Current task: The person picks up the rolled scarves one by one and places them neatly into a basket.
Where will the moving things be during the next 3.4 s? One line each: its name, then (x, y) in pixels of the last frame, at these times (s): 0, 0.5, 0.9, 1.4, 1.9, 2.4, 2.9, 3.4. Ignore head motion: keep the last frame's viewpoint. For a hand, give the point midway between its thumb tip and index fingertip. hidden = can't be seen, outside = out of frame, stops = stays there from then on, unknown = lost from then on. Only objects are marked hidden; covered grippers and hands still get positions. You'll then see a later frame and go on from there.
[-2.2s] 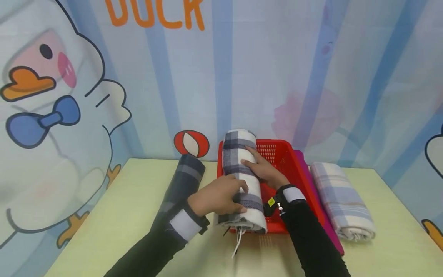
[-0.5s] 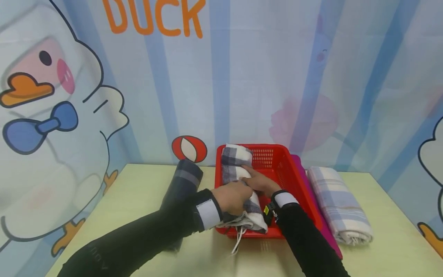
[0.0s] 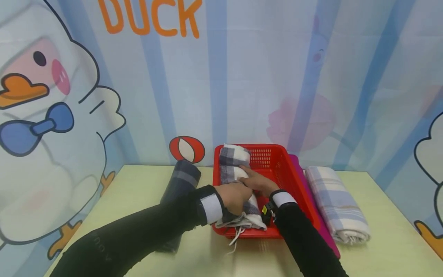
left hand: (241, 201) (239, 202) (239, 204) (238, 205) (237, 207) (238, 211) (245, 209) (254, 208)

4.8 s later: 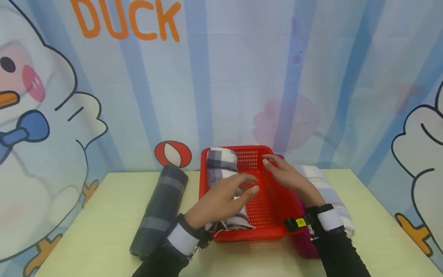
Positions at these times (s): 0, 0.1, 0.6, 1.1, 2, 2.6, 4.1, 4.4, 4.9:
left hand: (255, 183) (255, 182) (255, 179) (264, 182) (283, 201) (301, 223) (307, 237) (303, 234) (305, 233)
right hand: (259, 158) (261, 158) (265, 164) (277, 163) (288, 166) (290, 169) (292, 172) stops

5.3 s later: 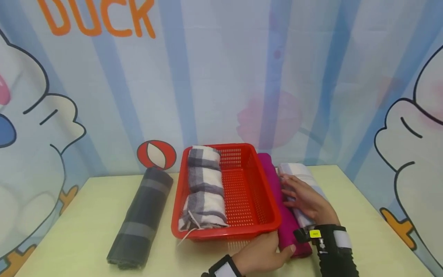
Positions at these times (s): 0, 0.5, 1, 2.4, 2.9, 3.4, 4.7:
magenta rolled scarf: (280, 202) (280, 202) (280, 202) (284, 201) (282, 201) (283, 200) (289, 196)
left hand: (288, 233) (290, 229) (288, 224) (290, 222) (288, 224) (289, 224) (286, 219)
right hand: (277, 174) (277, 174) (274, 175) (269, 168) (262, 172) (264, 180) (273, 167)

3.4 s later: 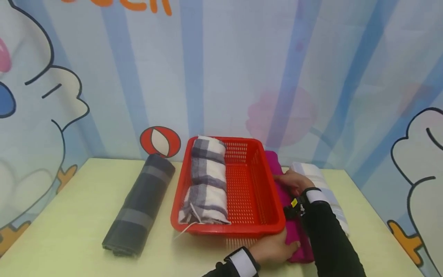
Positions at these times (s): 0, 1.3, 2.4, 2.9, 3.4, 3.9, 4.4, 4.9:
magenta rolled scarf: (285, 202) (292, 199) (299, 202) (301, 203) (301, 200) (299, 198) (294, 197) (290, 192)
left hand: (289, 227) (287, 221) (299, 226) (300, 231) (303, 234) (300, 231) (295, 228) (287, 224)
right hand: (268, 179) (279, 166) (291, 162) (295, 163) (297, 166) (296, 161) (295, 154) (292, 151)

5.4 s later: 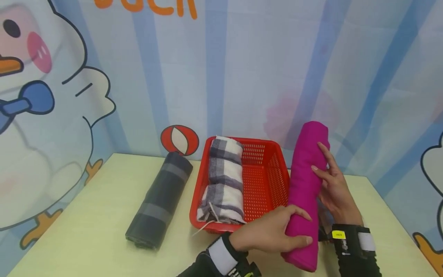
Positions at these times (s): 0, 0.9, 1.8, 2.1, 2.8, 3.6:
magenta rolled scarf: (305, 194) (294, 185) (280, 178) (277, 177) (271, 178) (266, 179)
left hand: (301, 224) (287, 219) (278, 207) (275, 204) (276, 225) (272, 220)
right hand: (308, 154) (294, 144) (276, 139) (274, 139) (268, 141) (262, 147)

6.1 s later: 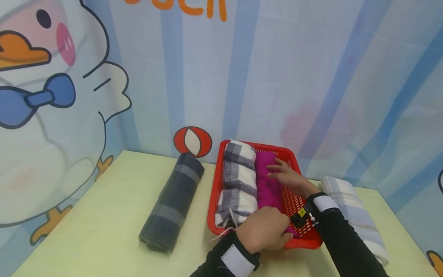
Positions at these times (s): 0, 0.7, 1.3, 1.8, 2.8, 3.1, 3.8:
left hand: (280, 231) (291, 236) (286, 230) (284, 203) (269, 184) (265, 182) (256, 176)
right hand: (263, 168) (264, 167) (269, 163) (277, 163) (267, 166) (261, 167) (255, 168)

